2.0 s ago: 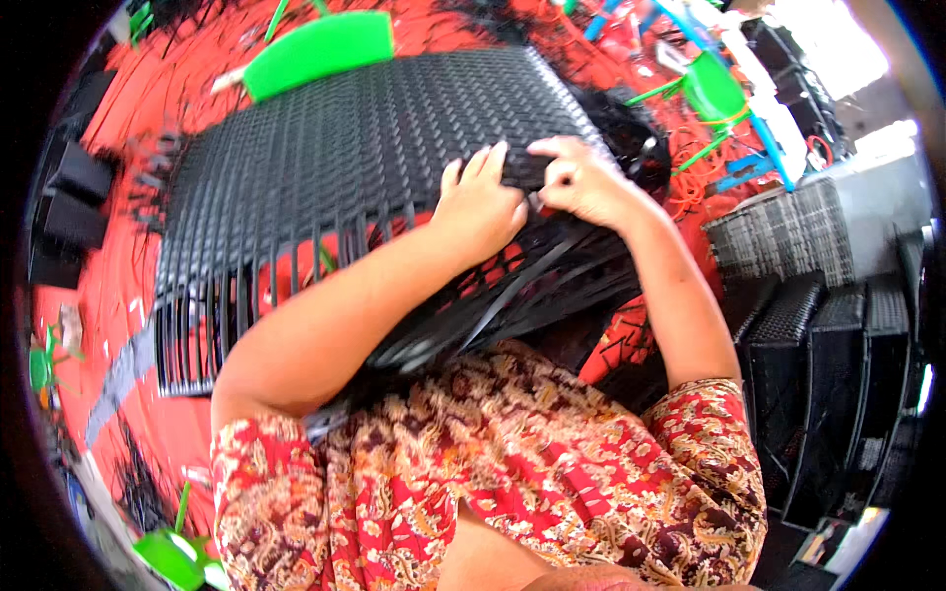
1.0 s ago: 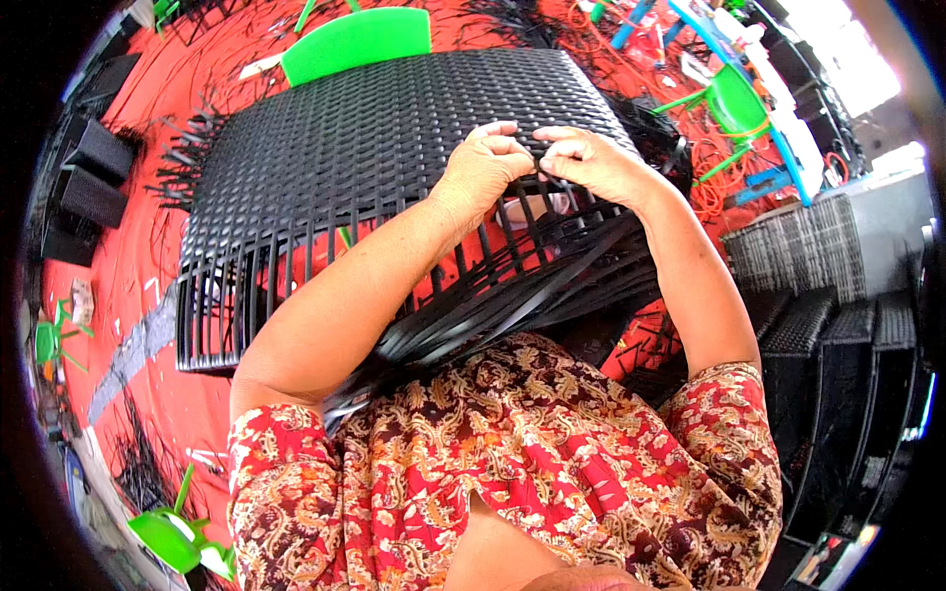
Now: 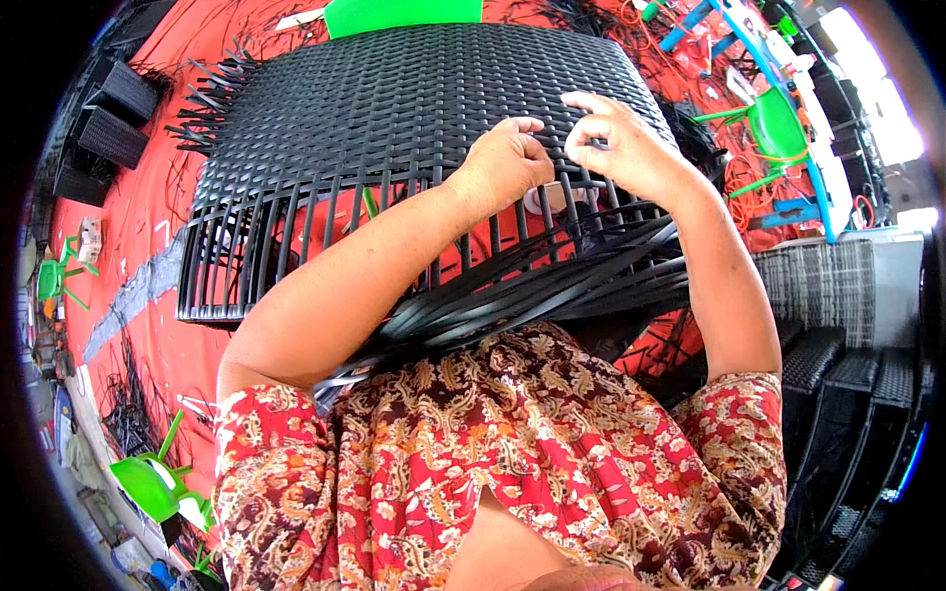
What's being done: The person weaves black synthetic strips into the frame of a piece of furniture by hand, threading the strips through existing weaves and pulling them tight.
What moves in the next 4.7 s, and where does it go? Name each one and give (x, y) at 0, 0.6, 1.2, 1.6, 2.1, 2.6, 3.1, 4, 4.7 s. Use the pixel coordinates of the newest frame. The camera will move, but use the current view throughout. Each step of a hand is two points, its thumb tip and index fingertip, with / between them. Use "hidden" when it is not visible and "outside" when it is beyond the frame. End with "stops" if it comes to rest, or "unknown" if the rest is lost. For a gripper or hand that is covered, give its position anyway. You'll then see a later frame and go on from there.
black synthetic weaving strip: (562, 174) (566, 193) (524, 162) (519, 188) (486, 162) (474, 186) (436, 172) (432, 188) (392, 153)
left hand: (548, 175)/(547, 175) (555, 194)/(553, 186) (511, 147)/(506, 145) (503, 195)/(503, 183) (485, 146)/(488, 151) (463, 199)/(462, 188) (431, 161)/(440, 167) (417, 188)/(416, 184) (363, 151)/(356, 149)
right hand: (580, 157)/(583, 150) (580, 187)/(587, 184) (541, 160)/(558, 174) (549, 174)/(567, 184) (501, 154)/(508, 146) (495, 176)/(513, 181) (458, 176)/(458, 167) (449, 189)/(463, 180) (409, 151)/(421, 155)

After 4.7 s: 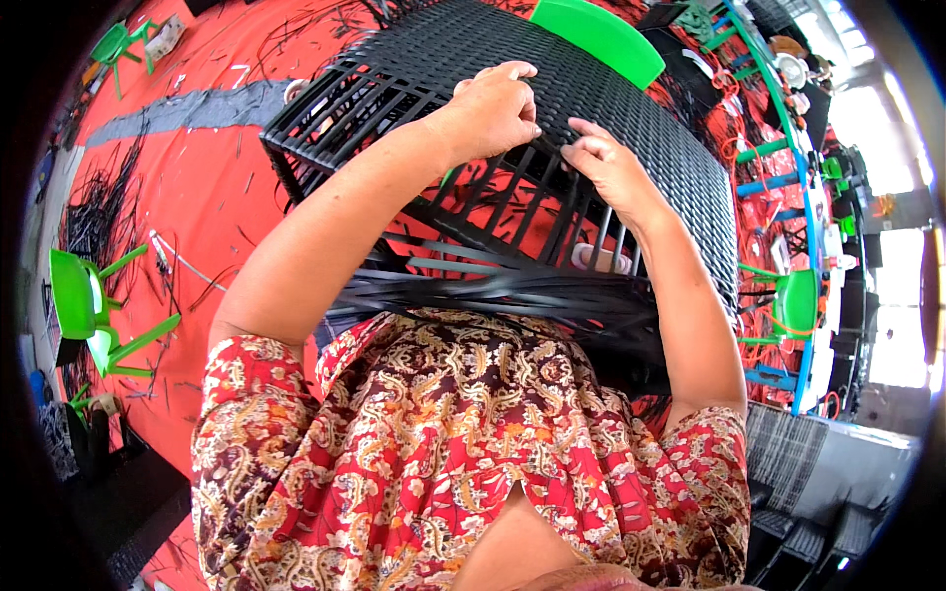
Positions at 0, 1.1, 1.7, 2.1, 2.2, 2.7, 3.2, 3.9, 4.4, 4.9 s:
black synthetic weaving strip: (547, 148) (504, 143) (497, 123) (477, 117) (481, 121) (488, 123) (439, 106) (431, 83) (409, 83) (402, 64)
left hand: (528, 129)/(521, 124) (478, 138)/(479, 131) (480, 117)/(473, 117) (456, 109)/(452, 107) (455, 127)/(459, 122) (469, 122)/(473, 118) (413, 108)/(413, 105) (418, 78)/(419, 77) (381, 93)/(393, 87) (380, 64)/(383, 65)
right hand: (563, 156)/(563, 165) (528, 137)/(536, 151) (518, 124)/(519, 116) (497, 115)/(497, 132) (504, 119)/(504, 137) (500, 117)/(510, 117) (459, 103)/(465, 123) (450, 84)/(454, 86) (430, 84)/(434, 98) (420, 64)/(428, 63)

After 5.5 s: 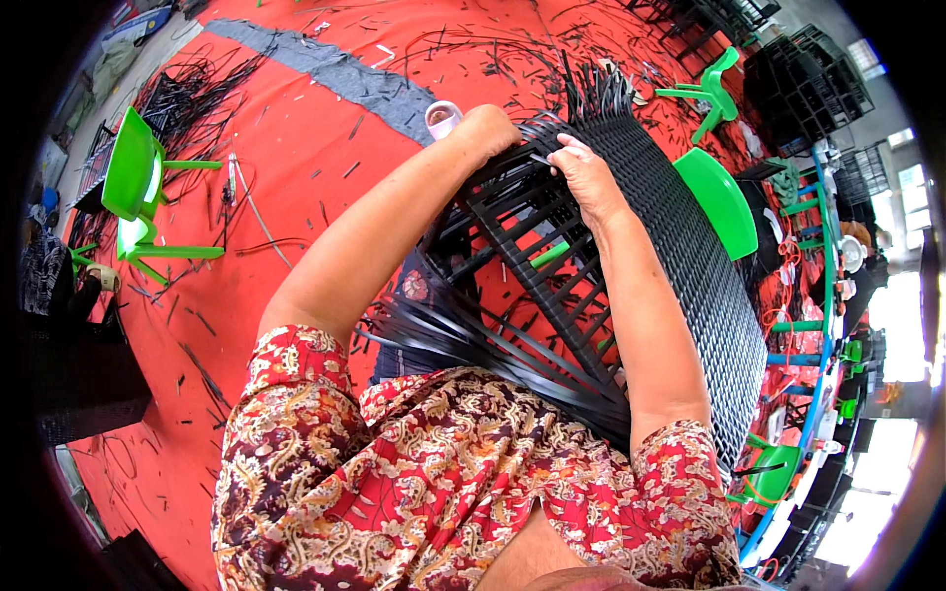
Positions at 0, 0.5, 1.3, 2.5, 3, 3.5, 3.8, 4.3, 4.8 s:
black synthetic weaving strip: (532, 148) (534, 150) (530, 147) (596, 313) (603, 324) (585, 320) (579, 319) (588, 317) (589, 318)
left hand: (515, 145)/(510, 143) (516, 151)/(512, 147) (525, 151)/(528, 147) (410, 63)/(407, 70) (397, 62)/(395, 73) (389, 62)/(390, 72) (386, 62)/(386, 72) (398, 58)/(392, 69) (405, 56)/(398, 70)
right hand: (552, 155)/(551, 170) (546, 156)/(546, 170) (548, 158)/(557, 162) (693, 466)/(691, 469) (701, 479)/(708, 473) (703, 477)/(714, 467) (704, 475)/(712, 468) (712, 454)/(704, 463) (706, 451)/(713, 449)

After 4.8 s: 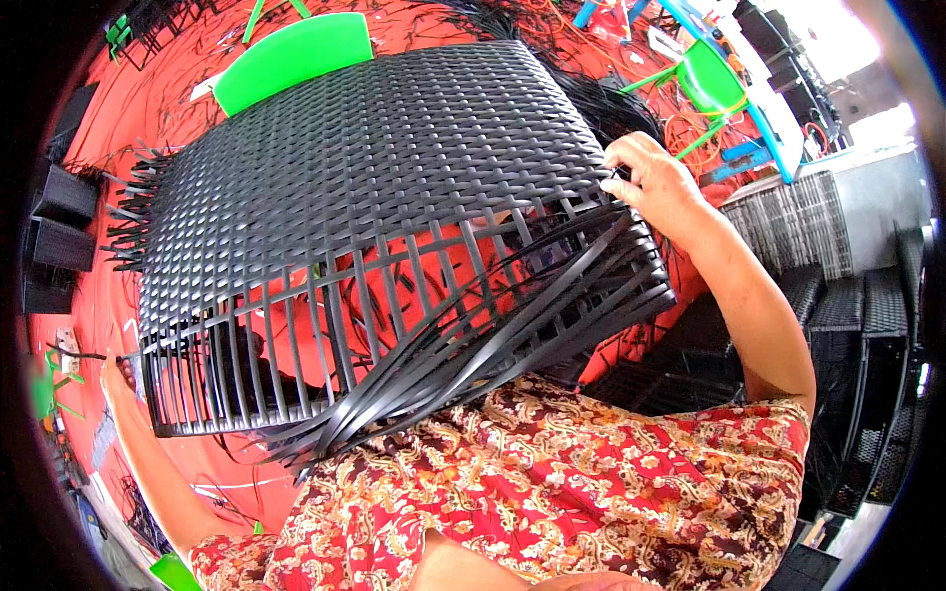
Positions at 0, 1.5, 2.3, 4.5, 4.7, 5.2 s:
black synthetic weaving strip: (352, 272) (323, 289) (334, 277) hidden hidden hidden
left hand: (113, 347)/(123, 356) (123, 366)/(126, 368) (118, 344)/(128, 350) (177, 310)/(174, 292) (214, 246)/(221, 231) (542, 243)/(541, 225)
right hand: (606, 183)/(610, 172) (610, 202)/(603, 173) (549, 227)/(550, 192) (320, 239)/(302, 211) (652, 134)/(638, 122) (628, 247)/(614, 232)

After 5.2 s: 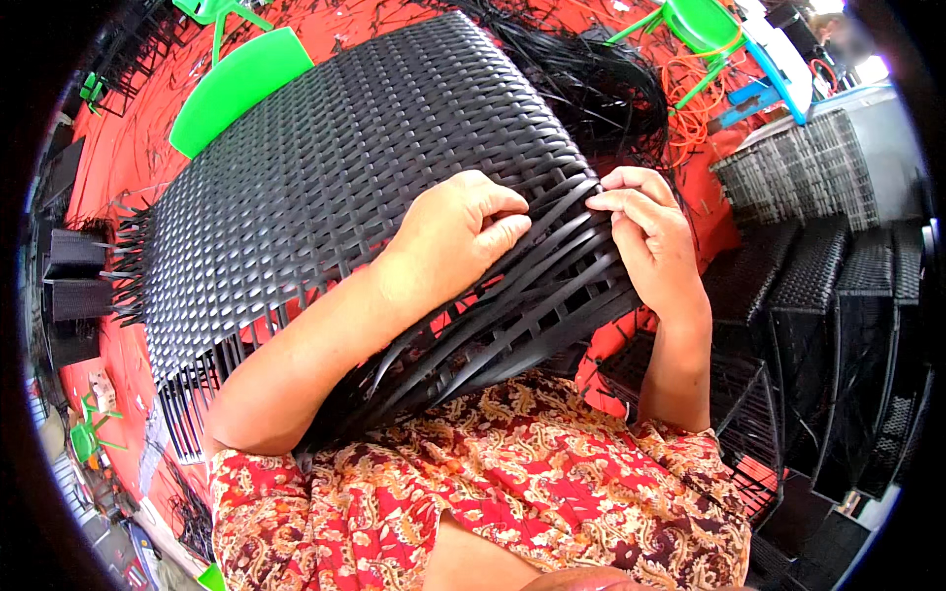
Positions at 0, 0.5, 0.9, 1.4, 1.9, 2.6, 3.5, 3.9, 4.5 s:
black synthetic weaving strip: (556, 204) (548, 217) (548, 225) (501, 230) (383, 271) (499, 124) (491, 150) (536, 224) (589, 195)
left hand: (521, 226)/(520, 206) (513, 256)/(527, 218) (517, 261)/(531, 252) (449, 282)/(452, 281) (207, 363)/(231, 373) (277, 263)/(288, 286) (456, 167)/(445, 196) (474, 475)/(492, 446) (438, 408)/(466, 408)
right hand: (621, 218)/(602, 204) (631, 232)/(605, 219) (604, 226)/(588, 207) (558, 254)/(560, 240) (509, 312)/(500, 269) (763, 77)/(742, 71) (549, 144)/(544, 125) (565, 132)/(575, 136) (542, 147)/(551, 151)

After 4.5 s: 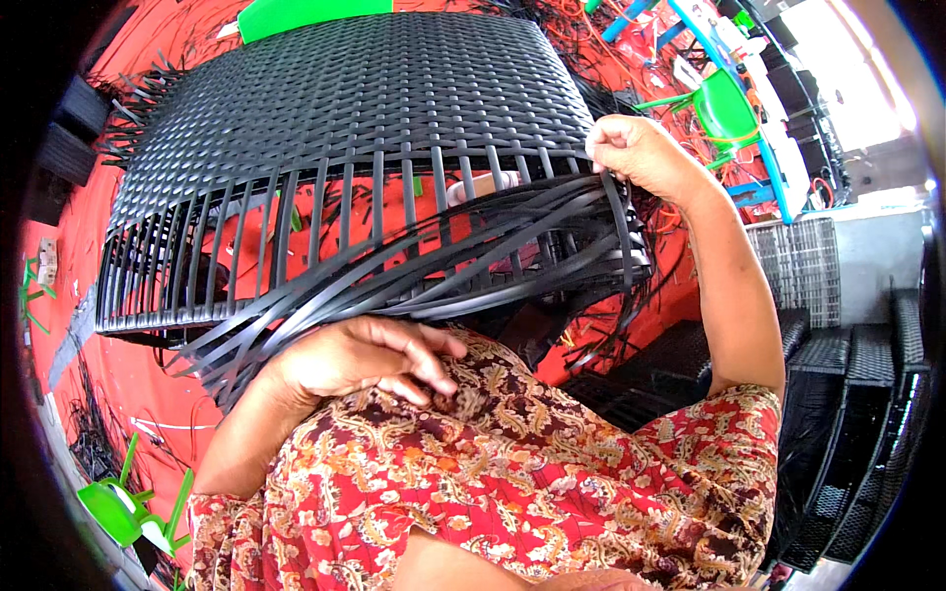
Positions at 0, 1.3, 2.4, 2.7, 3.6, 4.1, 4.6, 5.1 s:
black synthetic weaving strip: (615, 210) (589, 218) (573, 222) (571, 222) (581, 221) (583, 220) (592, 224) (596, 226)
left hand: (415, 370)/(446, 378) (472, 217)/(515, 208) (480, 211)/(521, 201) (479, 204)/(521, 195) (478, 184)/(518, 174) (472, 186)/(514, 170) (498, 195)/(521, 176) (487, 194)/(511, 179)
right hand: (589, 153)/(594, 160) (583, 175)/(584, 162) (585, 185)/(589, 175) (569, 162)/(569, 159) (554, 170)/(548, 156) (541, 166)/(539, 162) (552, 185)/(546, 175) (554, 175)/(554, 153)

